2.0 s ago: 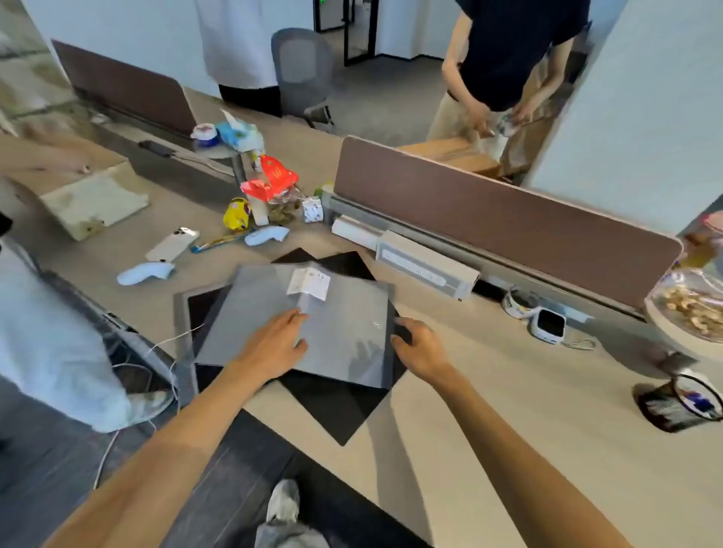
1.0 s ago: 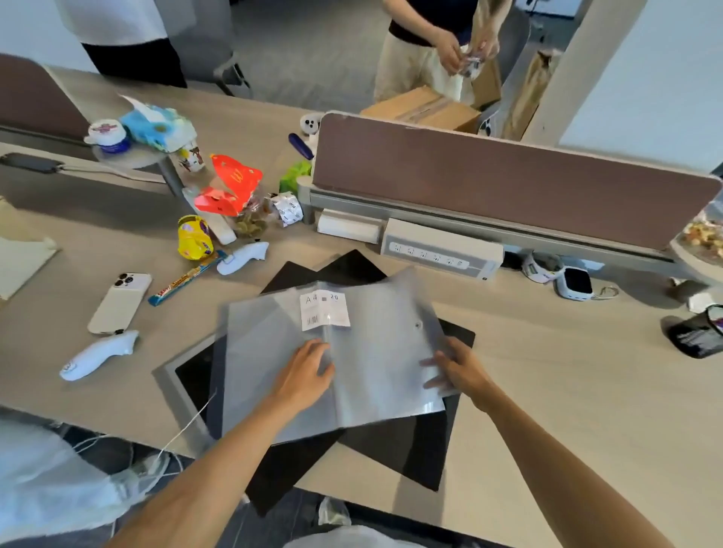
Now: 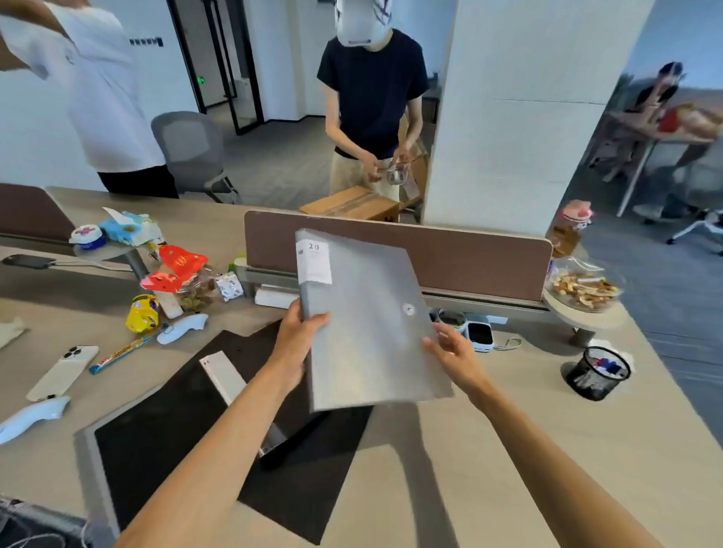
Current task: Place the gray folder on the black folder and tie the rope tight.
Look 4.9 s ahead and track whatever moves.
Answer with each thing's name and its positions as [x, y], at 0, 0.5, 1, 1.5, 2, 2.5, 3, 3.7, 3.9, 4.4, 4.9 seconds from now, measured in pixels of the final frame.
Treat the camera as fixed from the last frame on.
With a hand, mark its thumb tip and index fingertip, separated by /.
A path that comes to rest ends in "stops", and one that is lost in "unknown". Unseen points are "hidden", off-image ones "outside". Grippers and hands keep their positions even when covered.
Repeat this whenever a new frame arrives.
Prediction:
gray translucent folder with string tie: [367, 322] [428, 423] [409, 445] [411, 447] [416, 449] [414, 445] [410, 440] stops
left hand: [331, 317]/[324, 301] [399, 401]/[391, 382] [415, 459]/[425, 433] [425, 491]/[434, 447] [423, 492]/[423, 444] [388, 457]/[409, 451] [424, 477]/[443, 463] [431, 469]/[438, 448] [430, 468]/[441, 442] [430, 476]/[433, 440] [431, 475]/[415, 424]
right hand: [422, 337]/[424, 327] [516, 445]/[511, 452] [509, 494]/[501, 483] [536, 473]/[532, 469] [484, 441]/[480, 442] [439, 446]/[432, 445] [442, 421]/[439, 422] [442, 431]/[436, 432] [455, 431]/[448, 431] [479, 464]/[476, 468] [442, 460]/[441, 467]

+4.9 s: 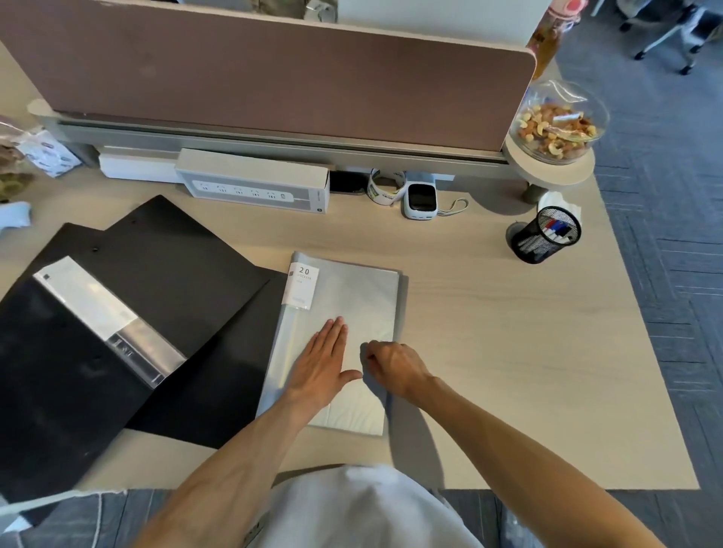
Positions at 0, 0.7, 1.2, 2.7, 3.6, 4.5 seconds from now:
gray translucent folder with string tie: [334, 342] [335, 342] [336, 346] [338, 346] [414, 329] [457, 334]
left hand: [361, 368]/[342, 320] [360, 369]/[344, 319] [360, 372]/[346, 322] [347, 357]/[340, 319] [386, 297]/[376, 286] [308, 336]/[309, 323]
right hand: [372, 355]/[372, 360] [392, 341]/[392, 343] [390, 351]/[395, 354] [382, 354]/[387, 350] [478, 323]/[470, 318] [363, 314]/[362, 308]

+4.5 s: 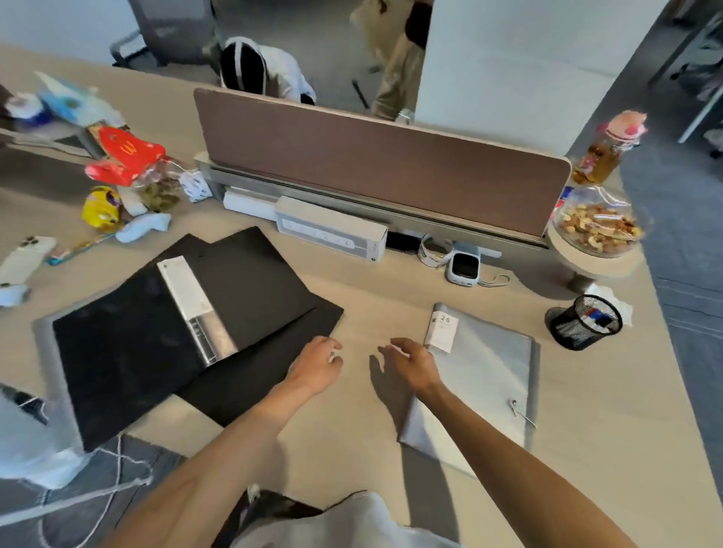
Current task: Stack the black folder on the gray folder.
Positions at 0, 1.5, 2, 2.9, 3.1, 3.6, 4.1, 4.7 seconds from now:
gray translucent folder with string tie: [477, 390] [477, 390] [477, 390] [477, 390] [480, 391] [409, 360] [332, 366] [444, 404]
black folder with white spine label: [192, 314] [180, 255] [325, 341] [343, 343] [343, 343] [343, 343] [343, 343] [496, 418]
left hand: [338, 355]/[341, 346] [158, 282]/[146, 273] [292, 330]/[286, 312] [407, 404]/[411, 380] [441, 400]/[433, 385] [367, 358]/[367, 349] [292, 360]/[280, 343] [425, 384]/[408, 376]
right hand: [389, 346]/[389, 344] [268, 302]/[275, 305] [381, 356]/[400, 342] [470, 413]/[487, 415] [489, 440]/[497, 435] [447, 375]/[469, 368] [383, 383]/[393, 374] [484, 416]/[492, 422]

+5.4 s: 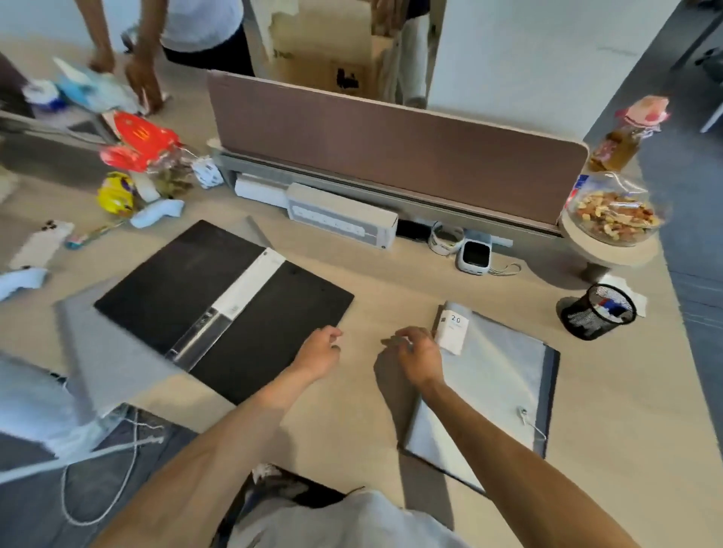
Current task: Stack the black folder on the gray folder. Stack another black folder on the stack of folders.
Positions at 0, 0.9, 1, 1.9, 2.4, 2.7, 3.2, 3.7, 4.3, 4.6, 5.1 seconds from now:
gray translucent folder with string tie: [488, 395] [488, 395] [488, 395] [488, 395] [488, 395] [488, 395] [476, 396] [488, 401] [389, 358] [330, 349] [362, 369]
black folder with white spine label: [548, 401] [548, 401] [548, 401] [548, 401] [548, 401] [548, 401] [538, 399] [560, 404] [452, 352] [384, 325] [411, 341]
black folder with white spine label: [226, 311] [221, 310] [219, 306] [249, 246] [321, 343] [327, 339] [327, 339] [327, 339] [327, 339] [327, 339] [302, 378]
left hand: [333, 348]/[340, 335] [219, 335]/[223, 303] [218, 330]/[221, 299] [189, 224]/[188, 215] [281, 322]/[284, 290] [322, 343]/[335, 325] [422, 376]/[415, 359] [467, 377]/[450, 350] [359, 336]/[354, 319] [296, 329]/[290, 314] [331, 342]/[328, 331]
right hand: [401, 341]/[396, 339] [296, 326]/[308, 321] [298, 324]/[310, 312] [287, 227]/[314, 221] [363, 322]/[399, 318] [396, 352]/[421, 352] [511, 406]/[526, 412] [524, 433]/[531, 433] [432, 367]/[445, 371] [377, 354]/[389, 352] [403, 369]/[406, 369]

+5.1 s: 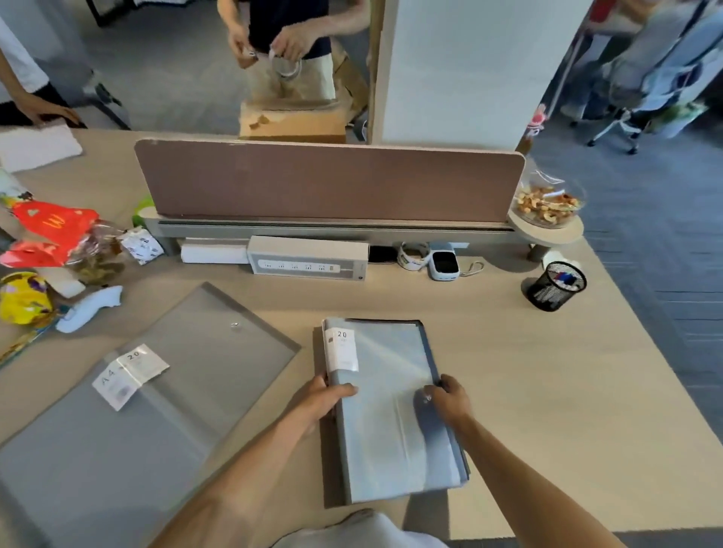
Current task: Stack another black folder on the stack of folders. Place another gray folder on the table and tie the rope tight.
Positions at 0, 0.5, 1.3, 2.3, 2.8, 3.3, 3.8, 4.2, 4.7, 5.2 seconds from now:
gray translucent folder with string tie: [393, 407] [502, 408] [490, 378] stops
black folder with white spine label: [433, 364] [551, 369] [441, 400] hidden hidden hidden hidden hidden hidden hidden
black folder with white spine label: [339, 441] [446, 444] [451, 456] hidden hidden hidden hidden hidden hidden hidden
gray translucent folder with string tie: [152, 412] [152, 412] [152, 412] [161, 390] [207, 261] [287, 294] [282, 382] [278, 381] [271, 385] [265, 389]
left hand: [359, 392]/[345, 380] [465, 390]/[440, 378] [303, 407]/[297, 391] [184, 434]/[183, 398] [183, 330]/[177, 331] [258, 327]/[256, 311] [218, 395]/[213, 381] [271, 400]/[278, 381] [291, 395]/[294, 382] [294, 410]/[292, 380]
right hand: [428, 392]/[429, 391] [542, 398]/[539, 398] [353, 383]/[346, 370] [249, 347]/[251, 326] [296, 289]/[292, 269] [372, 300]/[366, 318] [347, 354]/[343, 365] [338, 391]/[332, 387] [342, 391]/[345, 381] [385, 387]/[385, 390]

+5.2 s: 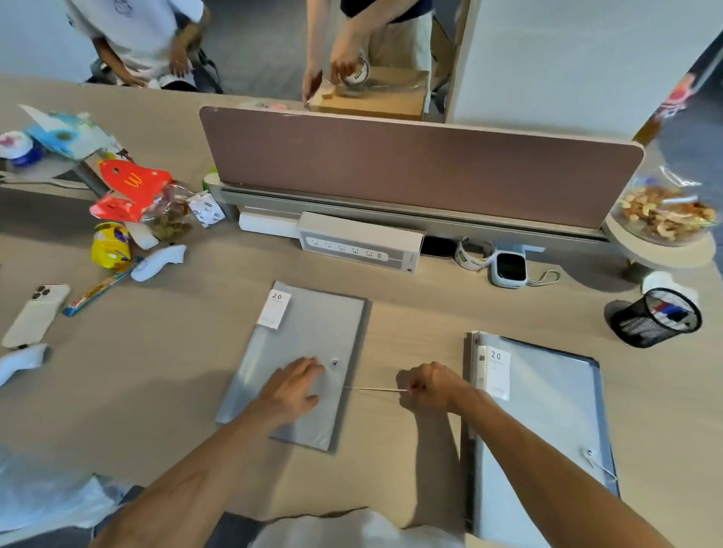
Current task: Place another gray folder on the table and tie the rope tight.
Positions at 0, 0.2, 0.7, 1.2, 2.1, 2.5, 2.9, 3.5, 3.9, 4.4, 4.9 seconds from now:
left hand: [316, 395]/[321, 364] [305, 391]/[312, 361] [298, 389]/[302, 360] [291, 391]/[298, 366] [299, 398]/[276, 350] [296, 391]/[275, 346] stops
right hand: [411, 397]/[411, 399] [403, 373]/[397, 376] [322, 362]/[315, 370] [335, 349]/[326, 354] [350, 380]/[341, 359] [328, 367]/[329, 365] [340, 347]/[334, 347] [332, 369]/[329, 358] [325, 352]/[331, 351] [319, 360]/[326, 359] [336, 354]/[334, 350]

